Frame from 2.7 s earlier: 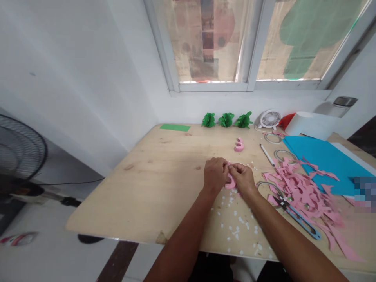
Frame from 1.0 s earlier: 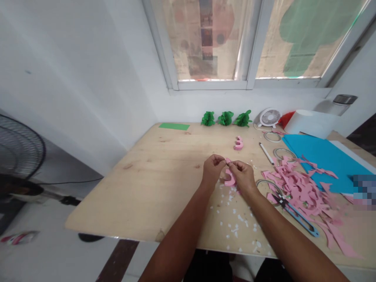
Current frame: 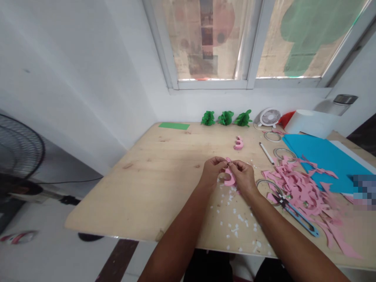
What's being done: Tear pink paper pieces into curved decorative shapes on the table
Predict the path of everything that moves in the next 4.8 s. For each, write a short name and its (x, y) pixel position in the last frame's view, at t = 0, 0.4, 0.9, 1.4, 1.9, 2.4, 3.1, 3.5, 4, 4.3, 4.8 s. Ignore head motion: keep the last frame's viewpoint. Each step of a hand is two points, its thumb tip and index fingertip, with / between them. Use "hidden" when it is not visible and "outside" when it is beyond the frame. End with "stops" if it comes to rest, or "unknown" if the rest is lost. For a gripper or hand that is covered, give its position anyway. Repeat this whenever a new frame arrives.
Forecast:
curved pink paper cutout: (229, 172) (229, 172) (230, 171) (231, 171) (229, 173) (233, 170) (229, 160) (229, 158) stops

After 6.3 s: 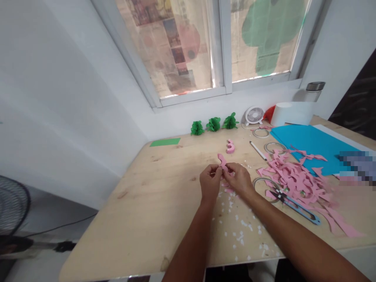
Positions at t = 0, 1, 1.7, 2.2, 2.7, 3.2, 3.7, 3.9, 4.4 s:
left hand: (222, 169)/(222, 170) (221, 169)/(221, 169) (222, 170)/(223, 169) (220, 172)/(222, 171) (218, 168)/(214, 160) (221, 170)/(218, 162) stops

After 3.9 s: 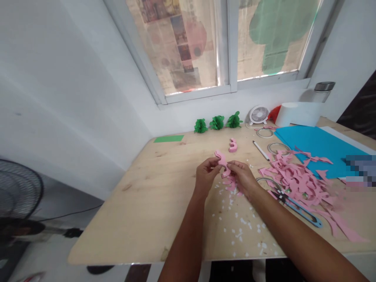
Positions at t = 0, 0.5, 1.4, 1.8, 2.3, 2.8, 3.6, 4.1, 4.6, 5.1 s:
left hand: (223, 167)/(220, 160) (223, 168)/(221, 160) (224, 168)/(220, 161) (220, 164)/(221, 164) (219, 165)/(220, 168) (223, 167)/(225, 170) (222, 167)/(224, 168) (214, 161)/(215, 164) (214, 161)/(215, 162) (215, 160)/(217, 161)
right hand: (227, 167)/(227, 167) (226, 167)/(226, 166) (226, 166)/(226, 166) (225, 165)/(225, 167) (226, 166)/(224, 166) (226, 165)/(225, 166) (226, 164)/(225, 165) (222, 168)/(224, 172) (224, 166)/(223, 158) (225, 167)/(222, 157)

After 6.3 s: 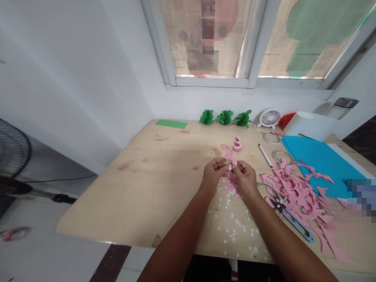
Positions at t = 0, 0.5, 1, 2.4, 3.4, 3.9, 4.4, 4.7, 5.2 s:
curved pink paper cutout: (230, 157) (229, 158) (232, 156) (230, 158) (234, 156) (233, 156) (227, 159) (223, 161) (220, 164)
left hand: (230, 168)/(226, 161) (230, 169)/(225, 164) (233, 170)/(228, 162) (229, 170)/(229, 171) (224, 171)/(226, 170) (222, 170)/(225, 171) (217, 162)/(215, 156) (218, 159)/(219, 156) (216, 160)/(215, 158)
right hand: (233, 165)/(232, 166) (232, 166)/(232, 167) (233, 165)/(233, 167) (234, 167)/(231, 166) (235, 164)/(234, 165) (234, 165)/(233, 166) (230, 168)/(229, 170) (227, 171)/(225, 172) (223, 173)/(222, 175)

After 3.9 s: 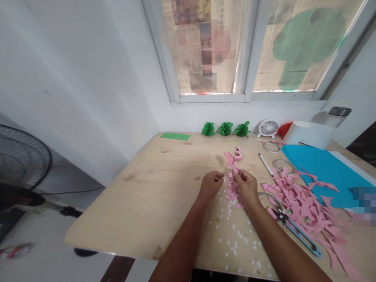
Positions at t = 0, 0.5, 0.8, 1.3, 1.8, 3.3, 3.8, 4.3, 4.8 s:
curved pink paper cutout: (231, 164) (226, 167) (222, 170) (219, 172) (219, 174) (230, 180) stops
left hand: (222, 179)/(225, 180) (217, 171)/(215, 165) (217, 168)/(218, 164) (215, 168)/(214, 167) (214, 168)/(213, 168) (227, 175)/(229, 172) (225, 175)/(226, 173) stops
right hand: (233, 174)/(233, 174) (228, 176)/(228, 178) (226, 179)/(225, 181) (223, 181)/(222, 183) (222, 181)/(222, 184) (228, 175)/(226, 180) (227, 178)/(224, 181) stops

